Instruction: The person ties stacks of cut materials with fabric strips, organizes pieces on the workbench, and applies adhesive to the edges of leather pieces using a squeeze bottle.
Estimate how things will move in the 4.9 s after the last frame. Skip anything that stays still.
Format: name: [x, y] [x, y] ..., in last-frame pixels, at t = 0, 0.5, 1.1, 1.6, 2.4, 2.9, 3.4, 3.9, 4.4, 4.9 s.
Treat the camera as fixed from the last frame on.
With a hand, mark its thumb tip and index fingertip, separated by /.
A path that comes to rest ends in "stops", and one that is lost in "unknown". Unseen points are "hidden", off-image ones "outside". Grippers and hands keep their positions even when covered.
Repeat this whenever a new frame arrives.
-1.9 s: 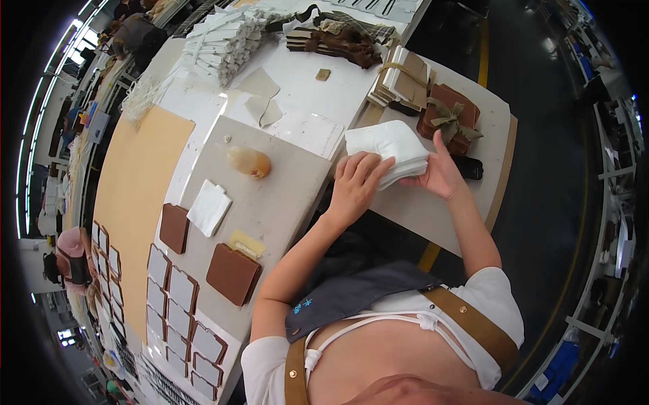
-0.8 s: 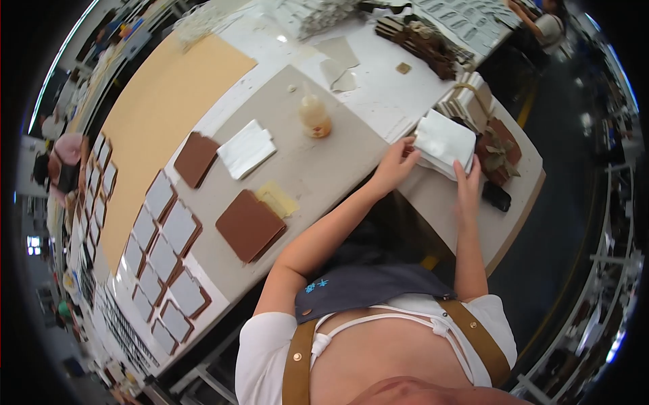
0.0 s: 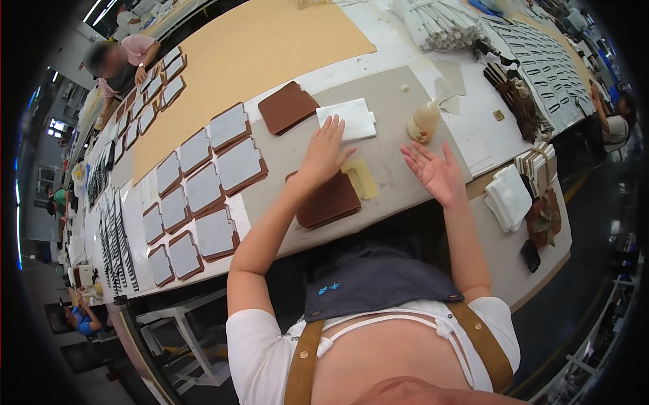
squeeze bottle of amber glue: [424, 122] [432, 120] [484, 155] [453, 139] [454, 140] [455, 141] [450, 138] [480, 133] [432, 127] [439, 136]
small white cap: [404, 87] [404, 87] [405, 87] [430, 90] hidden hidden hidden hidden hidden hidden
left hand: [349, 146]/[340, 121] [345, 134]/[339, 112] [404, 95]/[404, 87] [436, 92]/[434, 91] [444, 97]/[439, 88] [446, 84]/[444, 80] [416, 122]/[417, 116] [326, 192]/[315, 158] [328, 192]/[318, 163] unknown
right hand: [445, 141]/[417, 141] [444, 119]/[424, 115] [499, 157]/[477, 148] [460, 144]/[440, 139] [463, 149]/[439, 143] [464, 150]/[440, 145] [463, 145]/[440, 135] [486, 134]/[495, 125] [446, 130]/[422, 124] [507, 132]/[499, 128]

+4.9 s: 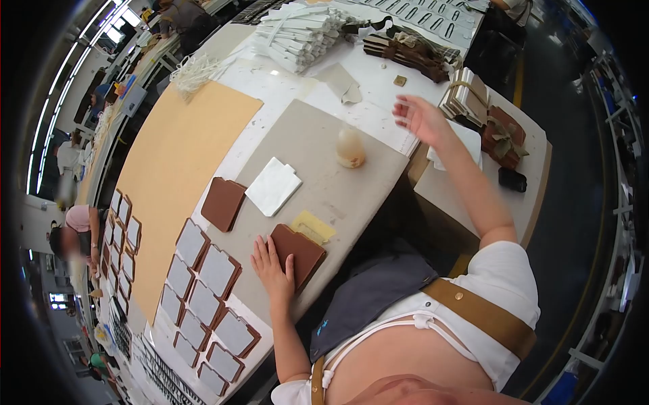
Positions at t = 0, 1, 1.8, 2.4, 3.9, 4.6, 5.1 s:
squeeze bottle of amber glue: [350, 148] [350, 148] [350, 148] [348, 145] [308, 194] [316, 184] [309, 199]
small tan square block: [401, 81] [494, 133] hidden hidden hidden hidden hidden
right hand: [408, 97]/[399, 99] [499, 136]/[501, 134] [459, 134]/[450, 136] [360, 137]/[340, 142] [308, 192]/[310, 166] [325, 169]/[314, 166] [309, 197]/[314, 176]

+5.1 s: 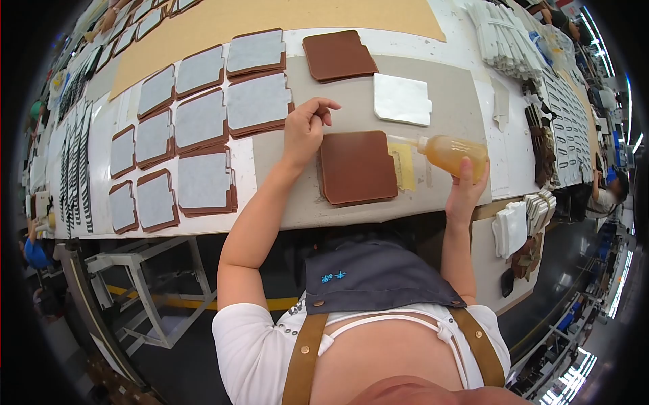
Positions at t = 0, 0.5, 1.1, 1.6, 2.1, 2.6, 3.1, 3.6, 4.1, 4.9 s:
squeeze bottle of amber glue: [454, 156] [450, 154] [459, 153] [453, 159] [456, 170] [451, 165] [447, 162] [459, 161] [462, 165] [376, 143]
right hand: [466, 158]/[474, 148] [464, 155]/[466, 146] [467, 160]/[470, 147] [473, 164]/[464, 152] [470, 176]/[472, 166] [459, 170]/[471, 159] [454, 165]/[465, 155] [481, 166]/[466, 151] [481, 172]/[472, 159] [414, 159]/[390, 159]

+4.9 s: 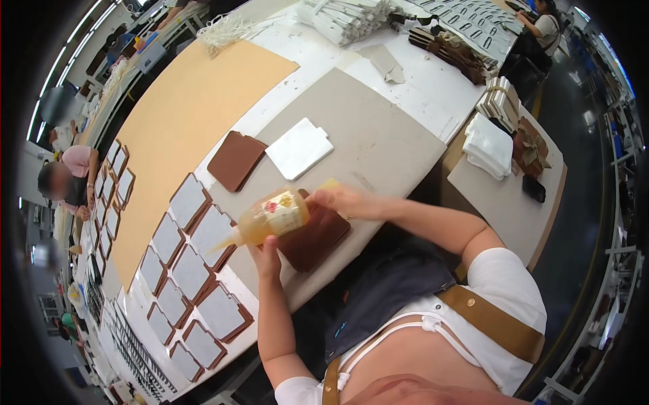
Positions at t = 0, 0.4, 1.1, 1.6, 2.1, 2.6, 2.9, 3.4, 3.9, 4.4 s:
squeeze bottle of amber glue: [272, 218] [255, 215] [265, 217] [268, 217] stops
grey paper flap: [379, 58] [379, 58] [379, 58] [379, 58] [379, 58] [379, 58] [397, 65] hidden hidden hidden
left hand: [277, 234]/[262, 198] [245, 233]/[240, 209] [257, 230]/[249, 214] [262, 227]/[253, 214] [266, 227]/[256, 213] [269, 224]/[257, 211] stops
right hand: [311, 200]/[304, 212] [381, 74]/[384, 70] [513, 133]/[510, 128] [502, 118]/[503, 117] [420, 86]/[421, 80] [393, 62]/[398, 61] [410, 68]/[411, 72] [395, 71]/[396, 73] [395, 98]/[400, 74] [394, 97]/[408, 75]

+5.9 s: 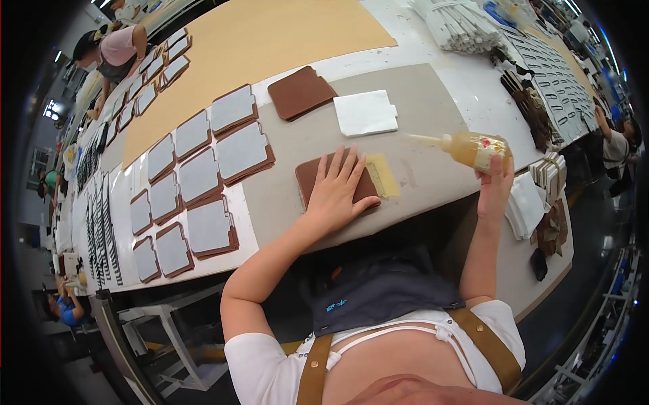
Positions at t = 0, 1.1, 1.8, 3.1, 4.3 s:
squeeze bottle of amber glue: [479, 152] [445, 140] [365, 141] [426, 144] [413, 154]
left hand: [375, 200]/[362, 156] [284, 131]/[289, 128] [336, 170]/[334, 144] [296, 136]/[292, 144] [294, 140]/[301, 134]
right hand: [495, 154]/[494, 140] [470, 133]/[461, 123] [400, 138]/[382, 122] [431, 146]/[443, 130] [414, 157]/[433, 145]

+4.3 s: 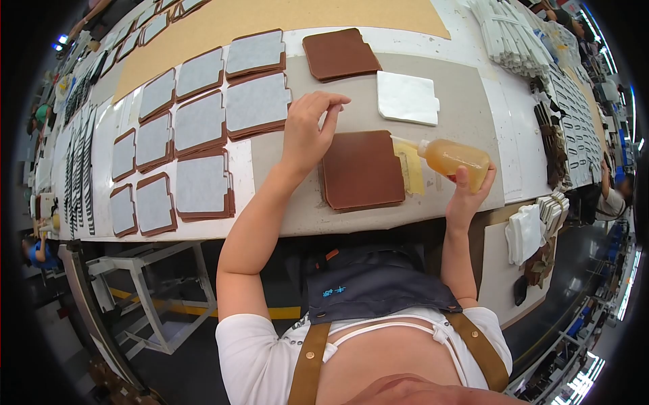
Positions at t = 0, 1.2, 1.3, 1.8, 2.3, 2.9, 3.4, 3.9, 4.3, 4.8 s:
squeeze bottle of amber glue: [456, 161] [453, 163] [453, 163] [452, 167] [437, 172] [395, 169] [397, 124] [381, 120] [385, 147] [450, 128]
left hand: [336, 107]/[345, 102] [336, 106]/[344, 103] [335, 106]/[344, 102] [334, 105]/[343, 102] [334, 106]/[343, 101] [293, 93]/[284, 62] [286, 91]/[276, 62] [287, 91]/[281, 63] [289, 91]/[286, 64] [292, 93]/[289, 66]
right hand: [460, 166]/[477, 157] [458, 169]/[474, 160] [457, 169]/[475, 160] [454, 176]/[475, 164] [431, 183]/[462, 165] [383, 184]/[425, 157] [407, 131]/[420, 92] [386, 129]/[400, 88] [392, 161]/[397, 113] [471, 134]/[448, 113]

